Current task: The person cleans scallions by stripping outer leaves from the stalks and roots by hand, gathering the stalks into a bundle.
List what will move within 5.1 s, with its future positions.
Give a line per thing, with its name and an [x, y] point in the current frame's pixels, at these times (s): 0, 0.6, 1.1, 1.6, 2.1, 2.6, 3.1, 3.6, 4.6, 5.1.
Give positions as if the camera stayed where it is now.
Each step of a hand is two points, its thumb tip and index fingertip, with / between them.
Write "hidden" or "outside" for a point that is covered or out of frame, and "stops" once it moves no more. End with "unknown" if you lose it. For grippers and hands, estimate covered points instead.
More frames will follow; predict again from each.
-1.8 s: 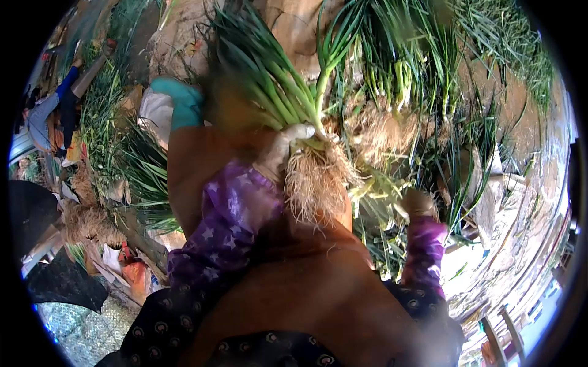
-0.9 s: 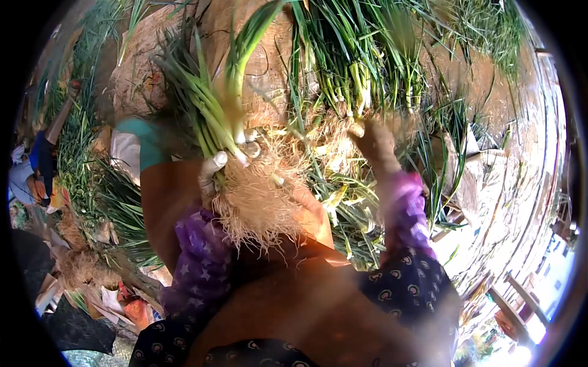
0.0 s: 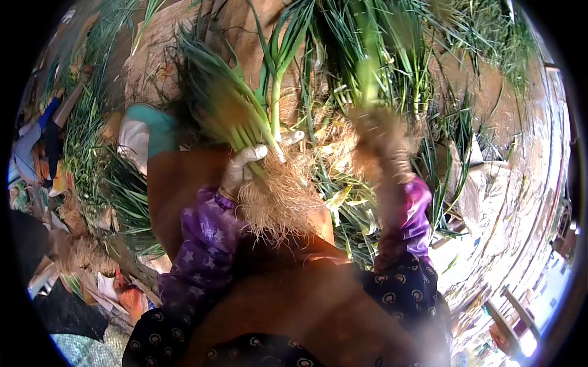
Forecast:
left hand: [260, 153]/[271, 139] [251, 154]/[265, 139] [244, 158]/[259, 143] [250, 157]/[264, 151] [248, 148]/[261, 139] [254, 164]/[268, 152] [261, 145]/[270, 140] [267, 157]/[278, 146] [260, 152]/[271, 146] [259, 159]/[270, 152]
right hand: [361, 116]/[356, 113] [324, 117]/[309, 115] [286, 103]/[281, 97] [352, 134]/[338, 133] [366, 200]/[357, 190] [316, 118]/[310, 116] [341, 174]/[344, 160] [321, 121]/[311, 123] [327, 146]/[317, 141] [303, 115]/[299, 107]

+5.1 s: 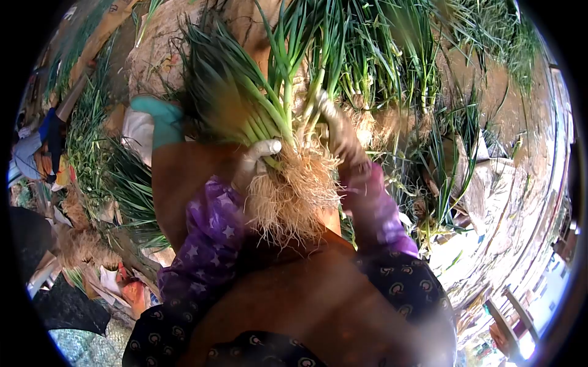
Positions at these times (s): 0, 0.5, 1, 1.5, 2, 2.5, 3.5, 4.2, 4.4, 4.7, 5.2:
large bundle of scallions with roots: [274, 127] [267, 123] [277, 137] [269, 124] [268, 123] [283, 126] [258, 117] [263, 116] [256, 116] [252, 116] [305, 144]
left hand: [268, 146]/[279, 140] [260, 138]/[271, 131] [272, 165]/[285, 152] [260, 141]/[277, 135] [255, 139]/[273, 135] [278, 150]/[292, 142] [249, 148]/[262, 140] [246, 146]/[260, 139] [249, 148]/[262, 143] [253, 145]/[267, 139] [303, 183]/[313, 173]
right hand: [313, 103]/[309, 95] [342, 147]/[337, 152] [309, 113]/[310, 113] [313, 113]/[309, 121] [322, 105]/[323, 108] [322, 114]/[323, 115] [302, 122]/[284, 116] [317, 128]/[313, 96] [318, 147]/[298, 134] [370, 159]/[368, 149] [308, 151]/[307, 133]

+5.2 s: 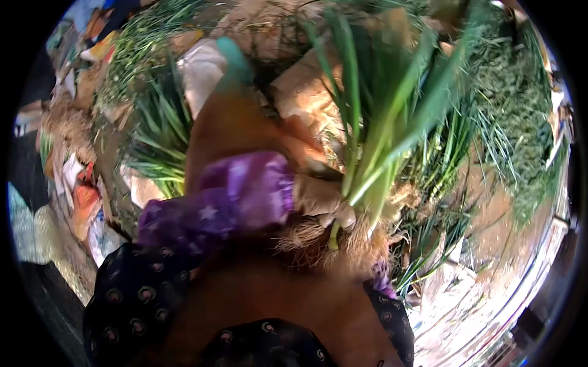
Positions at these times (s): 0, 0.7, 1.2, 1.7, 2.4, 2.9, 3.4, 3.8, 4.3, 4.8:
large bundle of scallions with roots: [372, 170] [364, 207] [428, 166] [498, 126] [480, 135] [462, 144] [430, 116] [177, 65] [147, 190] [166, 121]
left hand: [357, 194]/[362, 192] [368, 207]/[380, 219] [439, 164]/[446, 175] [477, 171]/[483, 183] [491, 135]/[492, 140] [473, 149]/[473, 159] [356, 175]/[363, 177] [130, 145]/[134, 129] [168, 192]/[163, 185] [162, 170]/[148, 167]
right hand: [360, 176]/[361, 163] [383, 231]/[389, 216] [415, 279]/[422, 264] [447, 298]/[469, 285] [517, 309]/[536, 303] [423, 242]/[430, 214] [363, 218]/[372, 197] [335, 193]/[345, 173] [335, 172]/[346, 159] [334, 167]/[338, 160]

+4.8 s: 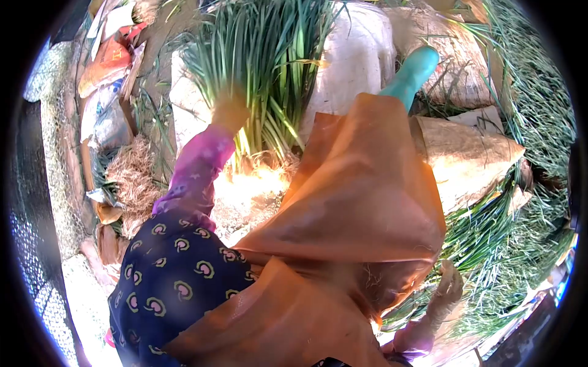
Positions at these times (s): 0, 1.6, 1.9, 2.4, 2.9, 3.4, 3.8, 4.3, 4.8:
small bunch of scallions with roots: hidden hidden hidden hidden hidden [475, 274] [463, 268] [484, 291] [466, 273]
left hand: [252, 104]/[234, 85] [272, 75]/[272, 70] [273, 65]/[276, 61] [487, 255]/[489, 254] [430, 300]/[438, 283] [444, 293]/[447, 281] [439, 276]/[448, 267] [449, 273]/[438, 277] [426, 267]/[432, 257]
right hand: [448, 271]/[449, 264] [438, 249]/[441, 243] [446, 256]/[443, 252] [433, 325]/[432, 320] [436, 238]/[437, 240] [441, 302]/[441, 298] [429, 263]/[431, 262] [463, 275]/[456, 267] [455, 236]/[449, 236]

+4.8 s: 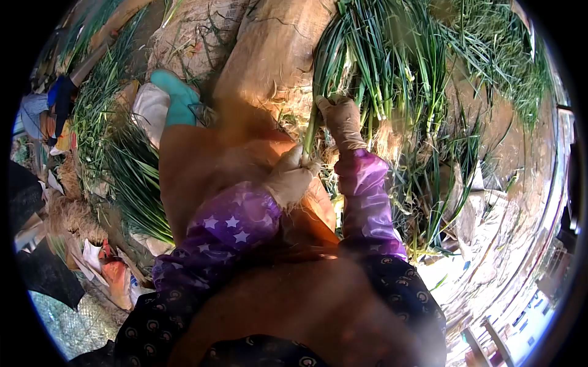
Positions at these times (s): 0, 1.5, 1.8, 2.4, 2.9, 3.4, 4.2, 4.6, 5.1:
small bunch of scallions with roots: [312, 124] [295, 122] [291, 118] [290, 118] [321, 139] [329, 125] [305, 109] [329, 111] [329, 131]
left hand: [317, 165]/[315, 148] [293, 139]/[298, 146] [292, 142]/[298, 148] [288, 134]/[292, 138] [302, 143]/[303, 158] [313, 142]/[315, 148] [304, 129]/[309, 132] [327, 142]/[321, 143] [321, 150]/[318, 147]
right hand: [319, 100]/[322, 105] [343, 135]/[329, 135] [308, 111]/[305, 111] [324, 129]/[317, 138] [321, 162]/[322, 139] [322, 217]/[313, 196] [342, 124]/[354, 130] [352, 137]/[332, 134] [364, 120]/[360, 116]

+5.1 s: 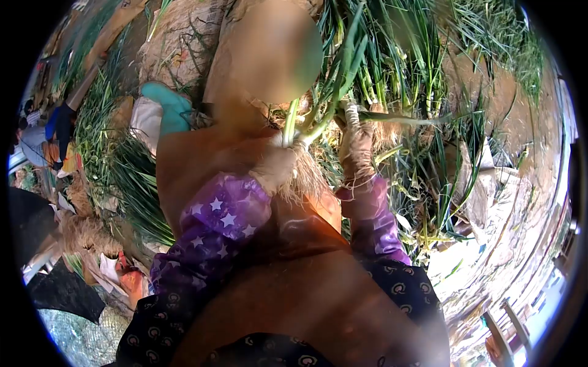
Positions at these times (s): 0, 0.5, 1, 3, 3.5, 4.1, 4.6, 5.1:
small bunch of scallions with roots: [301, 124] [298, 123] [285, 120] [287, 109] [280, 113] [275, 109] [277, 107] [281, 111]
left hand: [306, 144]/[305, 140] [299, 135]/[299, 132] [296, 144]/[299, 140] [260, 140]/[259, 132] [282, 135]/[287, 131] [276, 130]/[283, 128] [268, 128]/[279, 127] [276, 134]/[286, 135]
right hand: [349, 105]/[345, 102] [362, 189]/[366, 180] [303, 122]/[299, 120] [325, 133]/[320, 126] [302, 124]/[297, 110] [308, 148]/[293, 131] [314, 94]/[310, 90] [314, 85]/[304, 88]

